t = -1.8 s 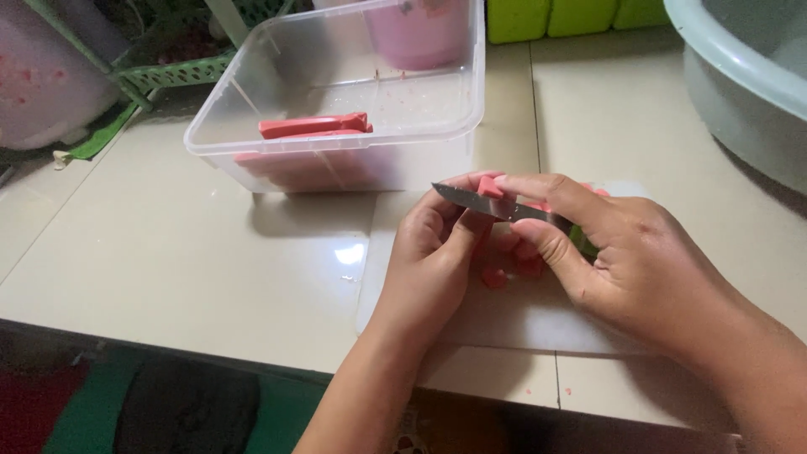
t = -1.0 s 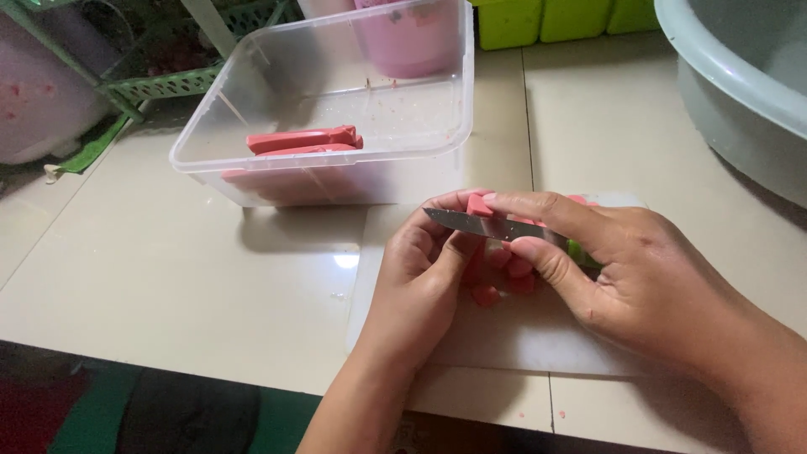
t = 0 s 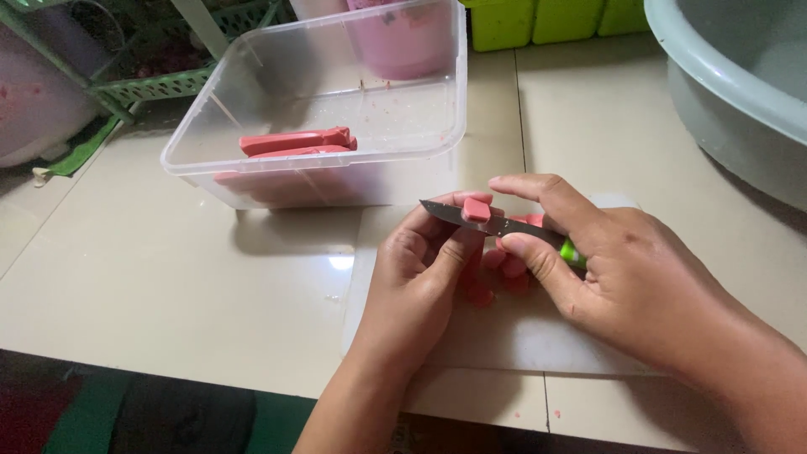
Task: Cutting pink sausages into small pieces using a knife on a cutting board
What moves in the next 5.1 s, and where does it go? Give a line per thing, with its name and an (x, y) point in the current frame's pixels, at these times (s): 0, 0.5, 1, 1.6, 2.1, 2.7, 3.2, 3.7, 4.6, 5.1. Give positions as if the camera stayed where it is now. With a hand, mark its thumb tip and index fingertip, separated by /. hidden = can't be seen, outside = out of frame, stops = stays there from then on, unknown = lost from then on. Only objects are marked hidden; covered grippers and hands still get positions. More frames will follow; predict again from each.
small knife with green handle: (525, 231) (521, 228) (555, 211) (560, 230) (562, 226) (522, 236) (520, 236) (520, 235) (521, 234) (525, 226)
pink sausage stick: (472, 248) (474, 251) (467, 241) (460, 236) (465, 240) (475, 246) (470, 245) (474, 248) (475, 245) (477, 253)
left hand: (477, 220)/(489, 204) (480, 227)/(497, 221) (464, 217)/(479, 193) (458, 210)/(468, 186) (461, 213)/(466, 178) (477, 222)/(497, 202) (470, 221)/(491, 198) (472, 224)/(496, 201) (470, 223)/(500, 206) (481, 227)/(498, 219)
right hand: (513, 247)/(489, 190) (526, 244)/(479, 192) (560, 236)/(522, 176) (570, 254)/(539, 195) (575, 252)/(540, 194) (523, 249)/(470, 203) (519, 255)/(473, 200) (524, 249)/(475, 203) (523, 253)/(474, 201) (523, 244)/(481, 195)

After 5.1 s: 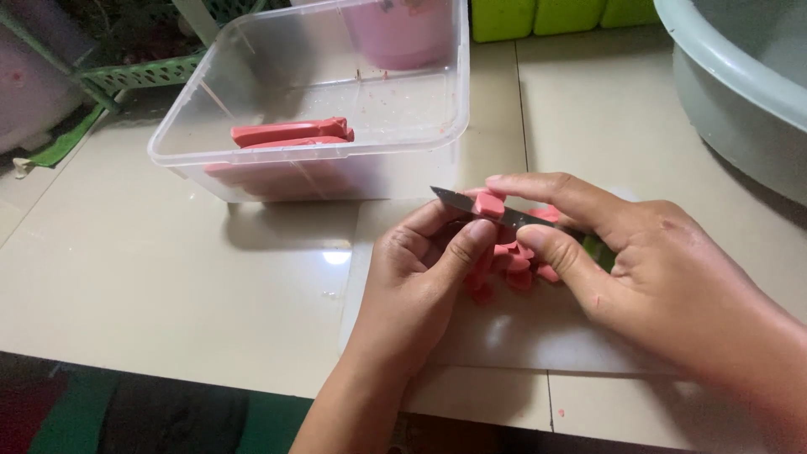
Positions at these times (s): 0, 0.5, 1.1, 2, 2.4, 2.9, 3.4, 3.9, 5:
small knife with green handle: (532, 222) (534, 217) (548, 217) (531, 220) (521, 228) (519, 228) (519, 223) (529, 218) (592, 210)
pink sausage stick: (482, 250) (475, 247) (459, 238) (459, 229) (475, 239) (476, 242) (475, 243) (482, 243) (462, 228)
left hand: (487, 223)/(503, 214) (482, 216)/(500, 206) (464, 206)/(478, 189) (455, 207)/(479, 178) (469, 207)/(512, 229) (465, 209)/(511, 210) (462, 208)/(509, 196) (471, 217)/(507, 216) (469, 204)/(491, 201)
right hand: (530, 241)/(486, 189) (549, 251)/(489, 183) (560, 242)/(524, 187) (544, 241)/(517, 191) (526, 244)/(483, 195) (516, 249)/(488, 181) (515, 239)/(521, 167) (530, 242)/(501, 179) (587, 226)/(591, 169)

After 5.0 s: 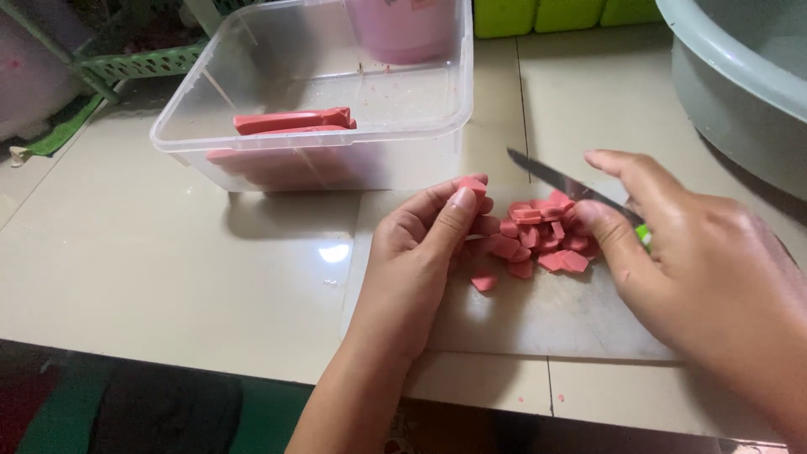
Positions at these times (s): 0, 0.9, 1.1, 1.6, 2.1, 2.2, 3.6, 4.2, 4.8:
small knife with green handle: (593, 198) (527, 217) (526, 218) (526, 211) (534, 205) (549, 204) (533, 218) stops
pink sausage stick: (465, 214) (473, 214) (472, 214) (473, 214) (474, 217) (465, 208) (485, 213) stops
left hand: (473, 189)/(494, 188) (476, 197)/(511, 190) (477, 197)/(508, 191) (477, 197)/(504, 180) (483, 201)/(507, 184) (473, 194)/(491, 186) (487, 208)/(509, 193) (490, 202)/(511, 196) (492, 210)/(509, 200)
right hand: (588, 213)/(593, 158) (531, 239)/(488, 184) (527, 241)/(487, 184) (529, 231)/(535, 167) (530, 228)/(493, 168) (554, 227)/(514, 165) (542, 238)/(493, 186) (534, 235)/(490, 186) (534, 234)/(538, 168)

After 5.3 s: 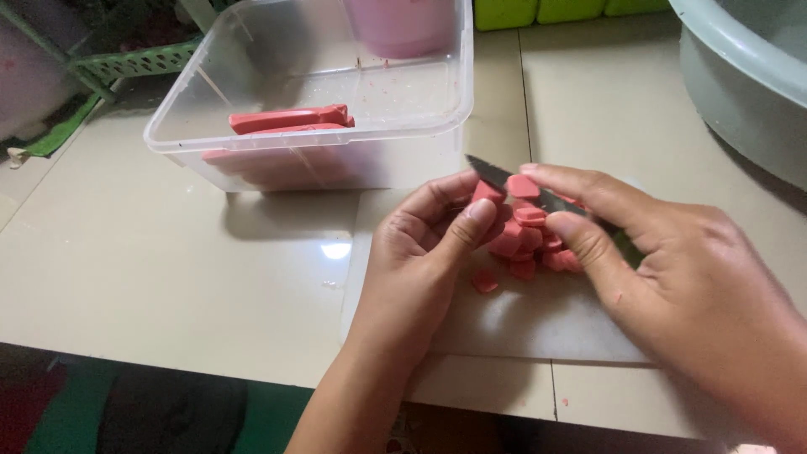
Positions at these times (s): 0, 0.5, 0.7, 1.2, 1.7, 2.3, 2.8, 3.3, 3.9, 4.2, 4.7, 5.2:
small knife with green handle: (557, 206) (594, 225) (599, 214) (544, 221) (533, 219) (530, 214) (547, 204) (587, 224) (614, 223) (558, 208) (533, 209) (530, 214)
pink sausage stick: (482, 208) (477, 203) (474, 198) (487, 199) (488, 199) (488, 200) (484, 199) (483, 196) (481, 191) (484, 190) (493, 184) (495, 190)
left hand: (487, 208)/(488, 184) (489, 203)/(492, 181) (475, 196)/(490, 179) (493, 207)/(511, 184) (491, 204)/(513, 195) (488, 206)/(507, 186) (485, 203)/(504, 187) (486, 198)/(492, 169) (480, 197)/(485, 171) (481, 193)/(494, 166) (484, 194)/(516, 189) (480, 194)/(516, 192)
right hand: (559, 230)/(525, 176) (604, 253)/(552, 207) (605, 236)/(577, 173) (548, 241)/(496, 185) (538, 241)/(492, 186) (537, 234)/(533, 165) (549, 227)/(513, 167) (617, 257)/(545, 201) (617, 246)/(604, 172) (566, 226)/(537, 193) (533, 229)/(497, 182) (532, 234)/(524, 168)

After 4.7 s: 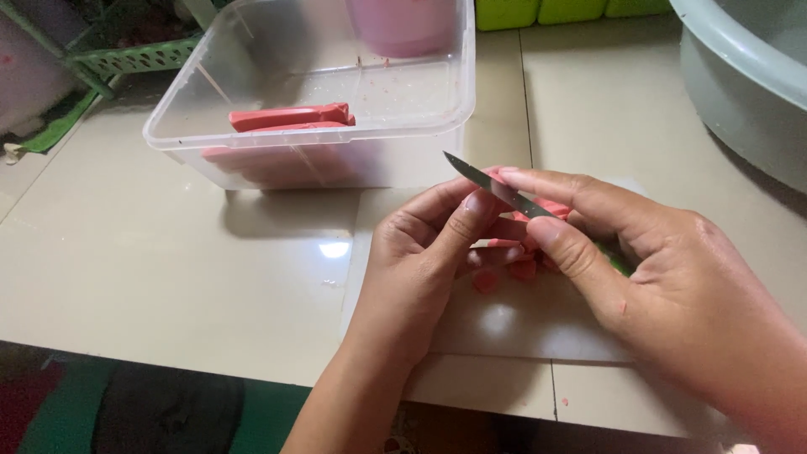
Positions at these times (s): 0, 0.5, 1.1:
pink sausage stick: (494, 184) (497, 190) (501, 209)
right hand: (535, 229)/(498, 182) (534, 234)/(525, 168) (537, 238)/(525, 167)

